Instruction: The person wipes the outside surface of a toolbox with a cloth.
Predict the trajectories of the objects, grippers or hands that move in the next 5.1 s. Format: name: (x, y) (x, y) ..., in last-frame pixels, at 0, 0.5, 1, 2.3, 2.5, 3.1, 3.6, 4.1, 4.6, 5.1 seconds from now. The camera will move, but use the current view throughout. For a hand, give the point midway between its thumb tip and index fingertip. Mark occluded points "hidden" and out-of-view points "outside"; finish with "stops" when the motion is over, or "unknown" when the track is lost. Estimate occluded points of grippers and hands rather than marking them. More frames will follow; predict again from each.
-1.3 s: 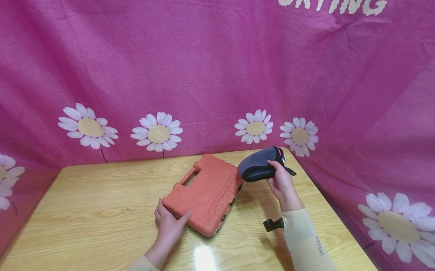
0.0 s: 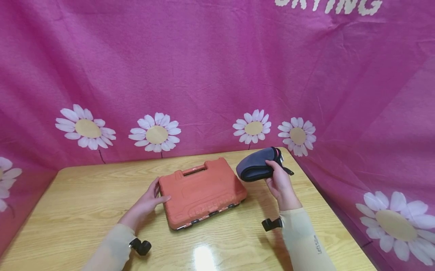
left hand: (169, 184) (169, 182) (168, 186) (169, 188) (169, 188) (168, 188) (167, 188) (184, 170) (196, 165) (198, 167)

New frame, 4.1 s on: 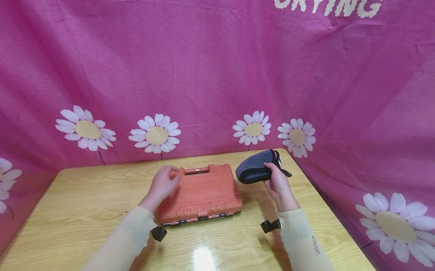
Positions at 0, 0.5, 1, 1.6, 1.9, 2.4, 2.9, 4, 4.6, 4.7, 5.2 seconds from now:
left hand: (184, 171) (196, 166) (198, 169) (198, 170) (198, 173) (197, 172) (194, 172) (193, 173) (192, 170) (192, 168) (195, 160)

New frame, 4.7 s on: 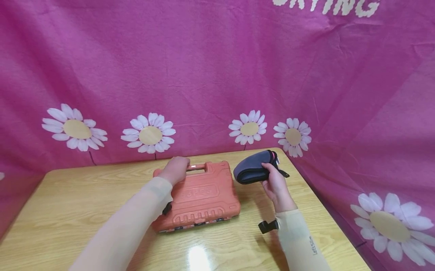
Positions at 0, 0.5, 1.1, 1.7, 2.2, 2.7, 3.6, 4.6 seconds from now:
orange and black plastic toolbox: (196, 195) (196, 189) (194, 181) stops
left hand: (188, 168) (191, 161) (189, 154) (190, 155) (189, 156) (189, 157) (201, 162) (201, 170)

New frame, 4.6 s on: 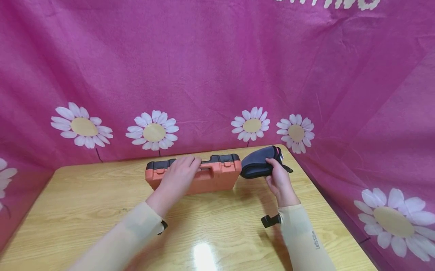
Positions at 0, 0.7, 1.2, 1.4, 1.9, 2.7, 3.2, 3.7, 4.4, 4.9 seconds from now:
orange and black plastic toolbox: (197, 175) (197, 185) (197, 188) (197, 189) (197, 192) stops
folded dark gray cloth: (261, 162) (261, 162) (260, 162) (261, 162) (260, 162) (260, 162) (260, 163) (259, 163) (259, 162) (250, 164)
left hand: (203, 166) (206, 187) (206, 202) (206, 205) (206, 212) (207, 213) (208, 216) (173, 178) (161, 181) (162, 182)

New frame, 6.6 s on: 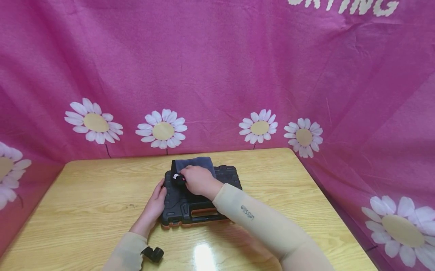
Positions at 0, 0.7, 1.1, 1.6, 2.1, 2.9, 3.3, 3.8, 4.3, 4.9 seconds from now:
folded dark gray cloth: (193, 168) (191, 169) (194, 175) (198, 190) (200, 205) (198, 192) (198, 181) (199, 170) (201, 165) (204, 170)
right hand: (188, 175) (184, 178) (186, 187) (188, 200) (189, 216) (191, 202) (191, 194) (194, 179) (196, 172) (199, 180)

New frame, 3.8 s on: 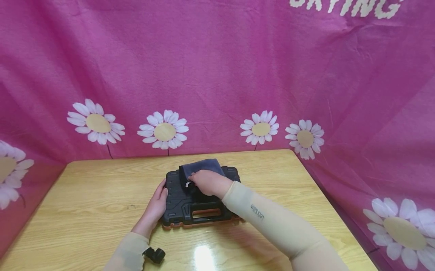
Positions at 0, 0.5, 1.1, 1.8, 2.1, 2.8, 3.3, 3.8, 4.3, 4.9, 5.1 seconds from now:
folded dark gray cloth: (200, 171) (202, 166) (206, 171) (210, 189) (213, 195) (212, 186) (213, 170) (217, 164) (218, 165) (221, 178) (224, 185)
right hand: (195, 180) (197, 173) (200, 180) (206, 200) (208, 207) (207, 196) (210, 179) (213, 169) (213, 171) (219, 187) (221, 195)

